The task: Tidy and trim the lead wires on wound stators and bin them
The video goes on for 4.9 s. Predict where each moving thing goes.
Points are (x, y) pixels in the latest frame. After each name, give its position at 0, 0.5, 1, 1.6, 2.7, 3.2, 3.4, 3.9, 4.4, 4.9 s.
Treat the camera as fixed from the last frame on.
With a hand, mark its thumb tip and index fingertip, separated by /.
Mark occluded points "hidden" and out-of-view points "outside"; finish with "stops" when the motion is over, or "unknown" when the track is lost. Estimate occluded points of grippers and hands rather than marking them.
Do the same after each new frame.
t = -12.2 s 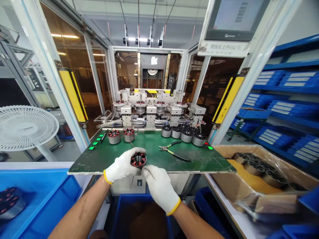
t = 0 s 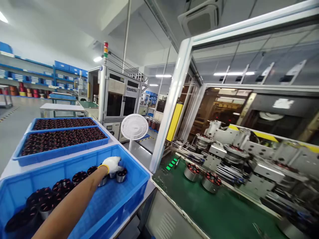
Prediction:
wound stator with red terminals: (211, 183) (211, 183) (211, 185) (230, 232) (222, 224) (225, 227) (227, 229) (230, 232) (233, 236) (227, 233)
left hand: (122, 168)/(120, 161) (129, 160)/(130, 154) (218, 192)/(217, 184) outside outside/(239, 228) unknown

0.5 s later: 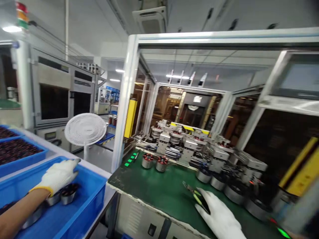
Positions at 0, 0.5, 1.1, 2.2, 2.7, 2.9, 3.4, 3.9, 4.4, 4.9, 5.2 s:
wound stator with red terminals: (161, 164) (162, 165) (171, 195) (167, 192) (168, 193) (169, 194) (171, 195) (173, 197) (169, 197) (166, 192) (170, 192)
green-handled cutting pliers: (195, 195) (198, 200) hidden hidden (228, 212) stops
left hand: (78, 170)/(80, 162) (164, 169)/(164, 163) (180, 209)/(177, 200) (180, 197)/(174, 190) unknown
right hand: (200, 203)/(200, 190) (203, 209)/(203, 197) (193, 199)/(188, 184) (207, 204)/(205, 204) (199, 225)/(192, 224) (192, 198)/(190, 198) (196, 186)/(191, 188) (206, 202)/(204, 208) (215, 206)/(204, 219) (206, 209)/(203, 210) (212, 193)/(212, 185)

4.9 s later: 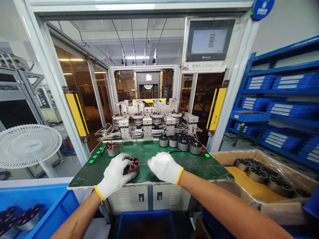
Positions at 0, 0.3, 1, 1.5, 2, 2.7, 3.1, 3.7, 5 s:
left hand: (133, 173)/(131, 167) (138, 168)/(132, 162) (129, 161)/(135, 159) (130, 160)/(127, 162) (135, 164)/(130, 160) (106, 160)/(104, 167) (127, 167)/(143, 157) (138, 175)/(142, 163) (140, 168)/(140, 163)
right hand: (155, 164)/(155, 165) (160, 151)/(161, 145) (153, 161)/(150, 155) (145, 158)/(143, 151) (153, 165)/(151, 165) (150, 165)/(149, 160) (130, 186)/(126, 181) (150, 152)/(145, 153) (150, 173)/(148, 171)

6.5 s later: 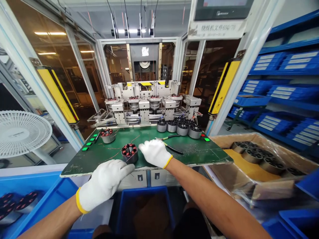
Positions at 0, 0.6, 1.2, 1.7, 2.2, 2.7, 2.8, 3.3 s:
left hand: (121, 174)/(133, 168) (140, 136)/(144, 133) (132, 160)/(135, 154) (135, 154)/(136, 152) (133, 157)/(137, 151) (135, 155)/(136, 153) (134, 158)/(138, 151) (137, 156)/(136, 152)
right hand: (146, 149)/(145, 150) (140, 168)/(139, 167) (132, 178)/(133, 175) (146, 166)/(146, 165) (141, 152)/(141, 143) (138, 167)/(137, 171) (145, 156)/(142, 162) (148, 161)/(148, 163)

